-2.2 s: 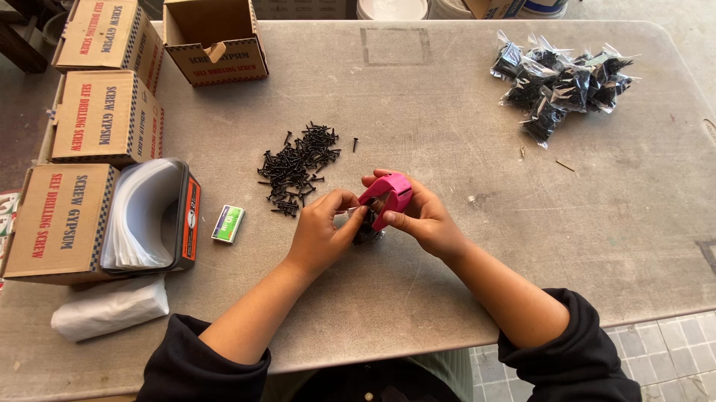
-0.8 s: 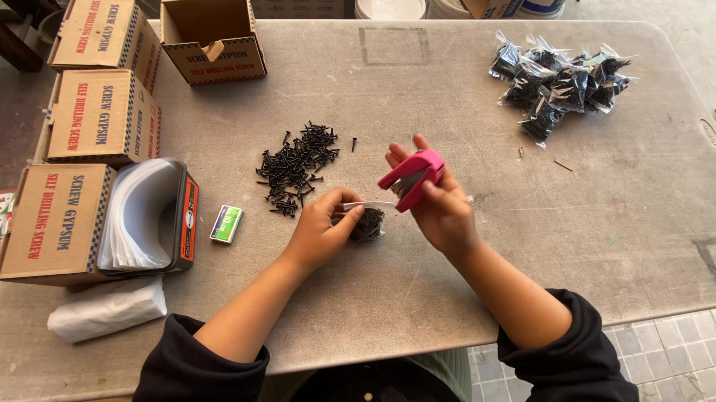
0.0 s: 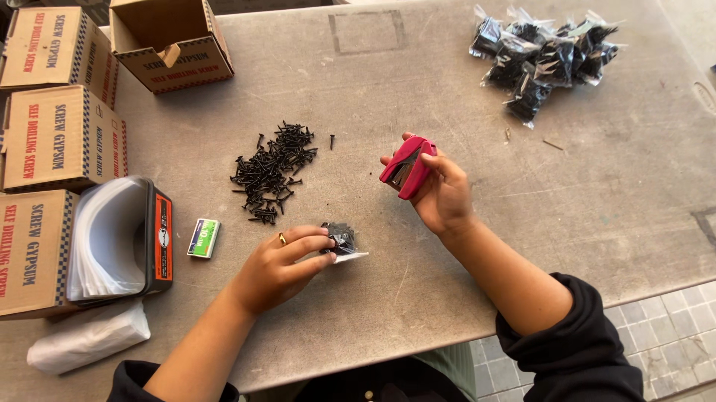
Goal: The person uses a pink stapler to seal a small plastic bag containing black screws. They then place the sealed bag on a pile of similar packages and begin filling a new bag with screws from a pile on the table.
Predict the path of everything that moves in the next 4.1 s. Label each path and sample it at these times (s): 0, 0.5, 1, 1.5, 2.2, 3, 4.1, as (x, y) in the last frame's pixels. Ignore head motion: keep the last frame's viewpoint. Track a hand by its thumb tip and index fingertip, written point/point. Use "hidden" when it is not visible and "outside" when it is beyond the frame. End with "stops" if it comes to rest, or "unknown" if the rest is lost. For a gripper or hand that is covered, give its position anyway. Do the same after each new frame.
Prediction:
pink stapler: (408, 166) (396, 188) (376, 211) (348, 225) (358, 260) (355, 267) (332, 281)
small plastic bag of black screws: (341, 241) (339, 246) (320, 232) (309, 218) stops
left hand: (324, 260)/(331, 261) (324, 264)/(330, 264) (312, 216)/(301, 202) (299, 221)/(303, 199) (342, 262)/(343, 253) (343, 272)/(340, 267) (302, 285)/(285, 289)
right hand: (425, 157)/(406, 137) (389, 178)/(382, 161) (367, 198)/(364, 185) (369, 244)/(346, 224) (359, 242)/(331, 235) (345, 278)/(342, 262) (352, 279)/(351, 265)

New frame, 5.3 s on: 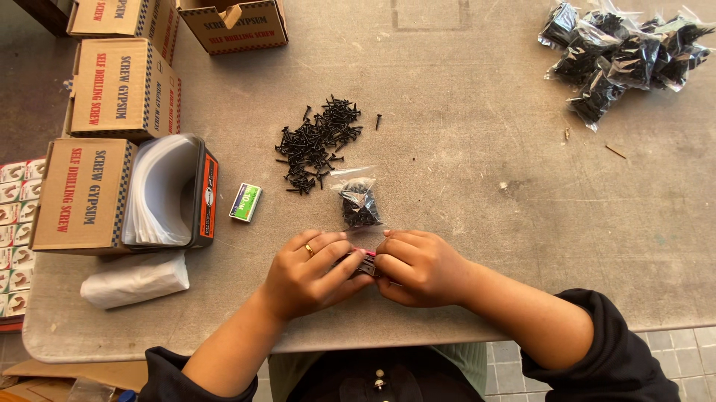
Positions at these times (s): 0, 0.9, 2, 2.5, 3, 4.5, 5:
pink stapler: (365, 262) (360, 242) (294, 287) (295, 262) (385, 284) (388, 281) (384, 277)
small green staple box: (245, 202) (245, 202) (245, 202) (268, 197) (387, 212) (383, 216) (378, 218)
left hand: (370, 270)/(360, 256) (348, 254)/(346, 245) (254, 268)/(264, 241) (259, 252)/(259, 216) (365, 254)/(381, 234) (360, 251)/(378, 235) (354, 249)/(373, 232)
right hand: (375, 271)/(384, 270) (369, 256)/(375, 257) (336, 225)/(324, 223) (280, 206)/(259, 188) (404, 225)/(396, 205) (400, 224)/(408, 215) (411, 224)/(415, 220)

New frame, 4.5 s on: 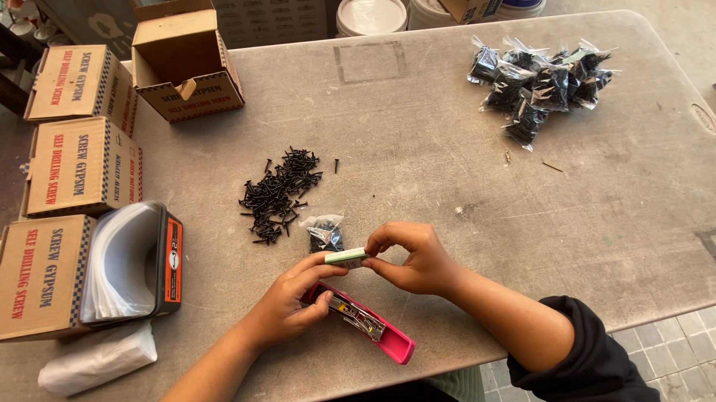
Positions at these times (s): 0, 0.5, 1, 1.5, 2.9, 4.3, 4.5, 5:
pink stapler: (360, 320) (356, 317) (355, 314) (350, 308) (350, 311) (331, 327) (322, 329) (323, 323)
small green staple box: (347, 257) (343, 259) (341, 254) (335, 252) (342, 260) (329, 272) (314, 276) (305, 272)
left hand: (329, 294)/(345, 275) (324, 293)/(340, 274) (322, 291)/(338, 265) (322, 289)/(336, 264) (324, 297)/(335, 267) (312, 318)/(314, 303) (303, 321)/(311, 289) (301, 318)/(314, 285)
right hand: (363, 262)/(369, 253) (374, 261)/(377, 256) (364, 258)/(370, 256) (370, 251)/(379, 253) (368, 263)/(369, 266) (362, 278)/(355, 275) (345, 281)/(338, 284) (336, 283)/(327, 282)

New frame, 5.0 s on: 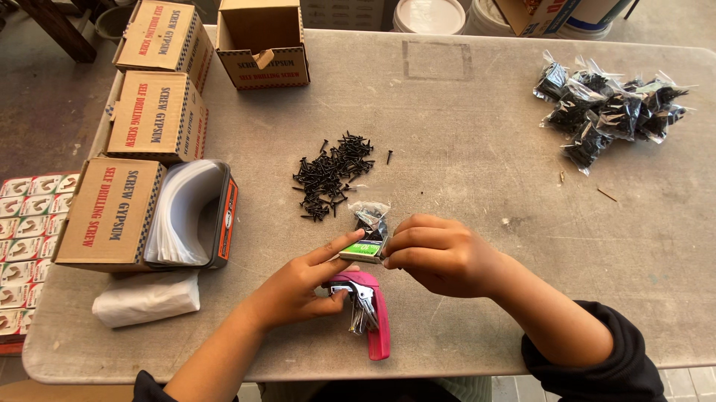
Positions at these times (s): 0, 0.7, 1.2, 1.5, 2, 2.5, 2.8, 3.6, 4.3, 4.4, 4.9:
pink stapler: (365, 304) (371, 313) (370, 313) (372, 314) (373, 315) (373, 318) (369, 312) (371, 313) (374, 318) (374, 318) (361, 293)
small green staple box: (362, 250) (371, 262) (369, 260) (374, 268) (372, 262) (375, 270) (368, 248) (369, 249) (373, 242) (369, 207) (269, 245)
left hand: (343, 295)/(361, 265) (347, 302)/(365, 270) (345, 300)/(365, 266) (348, 303)/(364, 278) (347, 302)/(368, 269) (355, 305)/(365, 283) (350, 299)/(366, 265) (352, 302)/(371, 251) (358, 308)/(376, 259) (361, 308)/(376, 270) (348, 279)/(355, 258)
right hand: (400, 264)/(388, 263) (398, 278)/(397, 256) (408, 279)/(401, 272) (407, 271)/(400, 272) (407, 268)/(400, 268) (396, 273)/(389, 267) (414, 255)/(416, 230) (398, 256)/(394, 249) (391, 238)/(388, 226) (387, 211)/(385, 197) (357, 225)/(341, 206)

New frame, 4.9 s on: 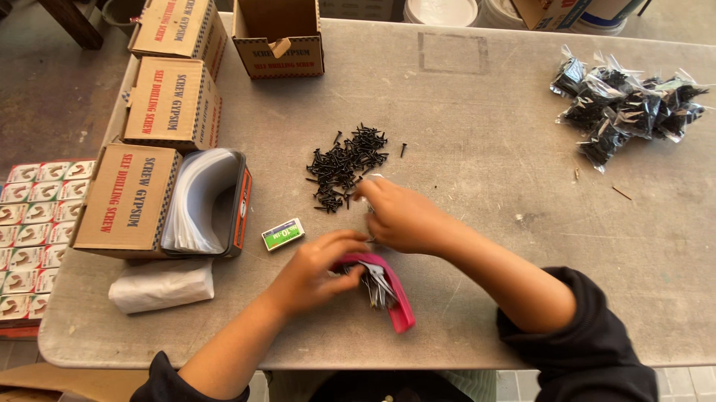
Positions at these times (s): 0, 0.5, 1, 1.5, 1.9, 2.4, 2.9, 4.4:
pink stapler: (378, 284) (405, 265) (395, 273) (394, 278) (392, 285) (391, 288) (390, 288) (385, 296)
left hand: (365, 270)/(372, 249) (391, 224)/(386, 228) (381, 220)/(375, 239) (380, 222)/(375, 242) (381, 223)/(378, 245) (382, 224)/(375, 248) (383, 223)/(377, 249) (375, 218)/(378, 253)
right hand: (373, 216)/(357, 197) (393, 247)/(389, 234) (383, 246)/(383, 239) (382, 247)/(383, 245) (383, 256)/(388, 253) (385, 254)/(389, 252) (386, 257)/(389, 258) (386, 250)/(387, 253)

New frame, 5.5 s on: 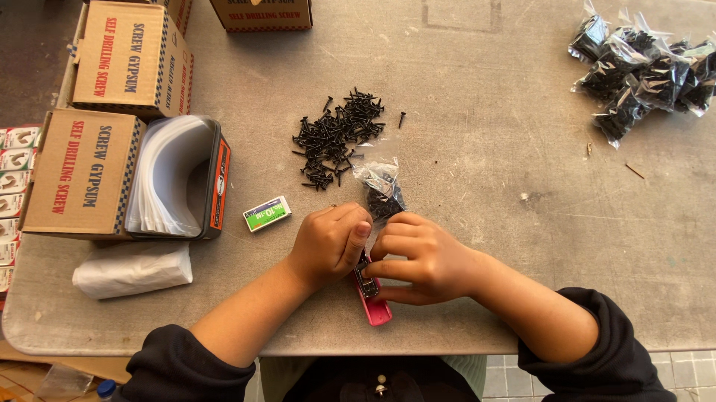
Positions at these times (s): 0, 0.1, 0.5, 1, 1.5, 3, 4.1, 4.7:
pink stapler: (370, 286) (372, 283) (372, 232) (392, 200) (397, 233) (379, 231) (402, 274) (399, 274)
left hand: (367, 225)/(363, 234) (366, 224)/(367, 229) (363, 203)/(364, 205) (356, 224)/(365, 183) (359, 249)/(380, 218) (378, 261)/(380, 214) (383, 262)/(393, 256) (386, 263)/(401, 236)
right hand: (368, 292)/(368, 274) (368, 278)/(370, 273) (383, 264)/(386, 263) (421, 210)/(426, 216) (426, 241)/(428, 249) (406, 255)/(400, 261) (412, 258)/(405, 263) (423, 268)/(397, 274)

